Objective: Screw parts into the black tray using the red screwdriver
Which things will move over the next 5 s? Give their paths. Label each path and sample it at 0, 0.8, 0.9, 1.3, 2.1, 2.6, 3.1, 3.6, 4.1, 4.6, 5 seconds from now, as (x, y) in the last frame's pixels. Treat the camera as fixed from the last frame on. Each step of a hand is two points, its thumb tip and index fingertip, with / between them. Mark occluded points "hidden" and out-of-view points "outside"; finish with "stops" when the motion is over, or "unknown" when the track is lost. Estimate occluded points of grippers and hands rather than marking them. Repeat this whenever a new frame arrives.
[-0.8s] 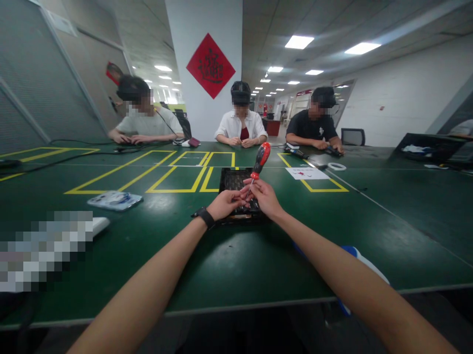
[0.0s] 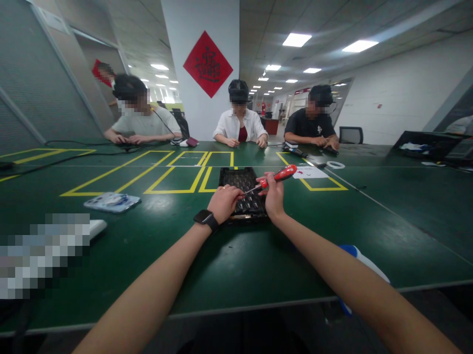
red and black screwdriver: (271, 180) (258, 183) (257, 184) (266, 182) (270, 181) (271, 181) (274, 181) (275, 180) (269, 178) (262, 177) (270, 175)
left hand: (242, 196)/(244, 198) (230, 195)/(230, 196) (231, 197)/(231, 198) (231, 197)/(228, 193) (234, 199)/(235, 195) (233, 199)/(238, 192) (233, 200)/(236, 197) (239, 200)/(238, 199) (239, 202)/(237, 201) (238, 201)/(238, 201) (237, 189)/(239, 198)
right hand: (270, 175)/(266, 176) (254, 185)/(255, 181) (253, 186)/(255, 181) (268, 176)/(267, 181) (274, 174)/(274, 182) (275, 174)/(276, 181) (278, 174)/(277, 181) (280, 173)/(278, 180) (270, 173)/(269, 179) (250, 184)/(249, 180) (260, 178)/(257, 180)

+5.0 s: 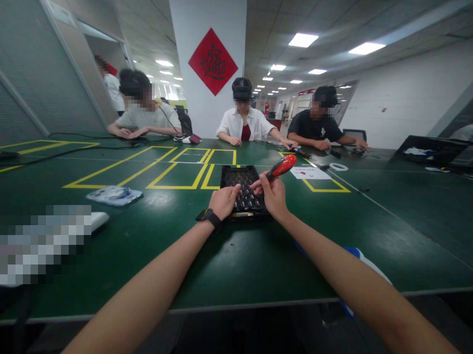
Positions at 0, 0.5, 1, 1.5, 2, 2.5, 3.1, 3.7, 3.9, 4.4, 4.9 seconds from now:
red and black screwdriver: (274, 173) (277, 173) (277, 173) (277, 173) (277, 173) (289, 178) (279, 177) (290, 178) (280, 167) (272, 165) (265, 167)
left hand: (240, 186)/(241, 196) (249, 193)/(248, 205) (251, 196)/(252, 210) (251, 196)/(251, 210) (252, 196)/(251, 210) (243, 188)/(244, 194) (220, 191)/(222, 183) (220, 191)/(221, 183) (223, 186)/(222, 179) (256, 200)/(251, 199) (253, 201)/(251, 202)
right hand: (264, 176)/(261, 177) (270, 175)/(267, 181) (270, 176)/(266, 181) (270, 175)/(266, 180) (271, 174)/(266, 181) (293, 172)/(284, 178) (280, 174)/(276, 176) (291, 175)/(288, 176) (281, 164)/(276, 169) (265, 171)/(264, 173) (263, 177)/(258, 174)

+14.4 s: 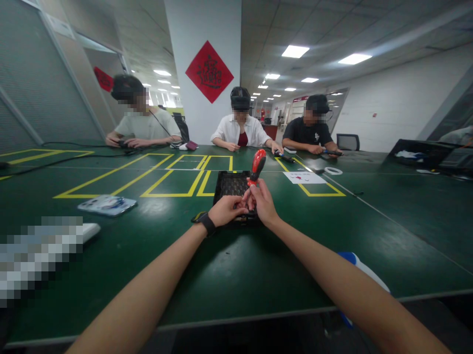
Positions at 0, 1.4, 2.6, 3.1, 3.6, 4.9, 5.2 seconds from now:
red and black screwdriver: (254, 174) (197, 184) (206, 188) stops
black plastic tray: (236, 198) (238, 199) (291, 186) (355, 207) (357, 212) stops
left hand: (248, 210)/(244, 211) (199, 197)/(199, 203) (210, 202)/(203, 212) stops
right hand: (253, 185)/(249, 181) (255, 194)/(257, 196) (308, 180)/(309, 178) (371, 205)/(373, 213) (369, 207)/(373, 210) (368, 229)/(378, 237) (364, 213)/(370, 218)

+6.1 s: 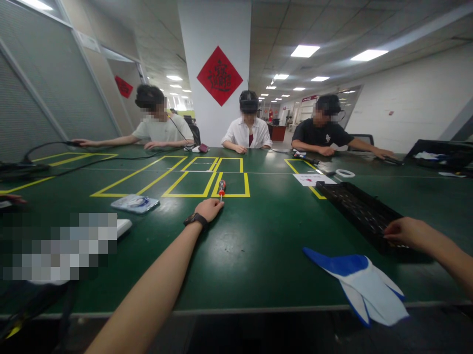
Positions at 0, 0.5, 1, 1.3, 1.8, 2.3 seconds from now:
right hand: (387, 236)/(387, 236) (389, 236)/(391, 234) (395, 234)/(399, 235) (404, 236)/(402, 237) (407, 238)/(409, 242) (405, 236)/(404, 234)

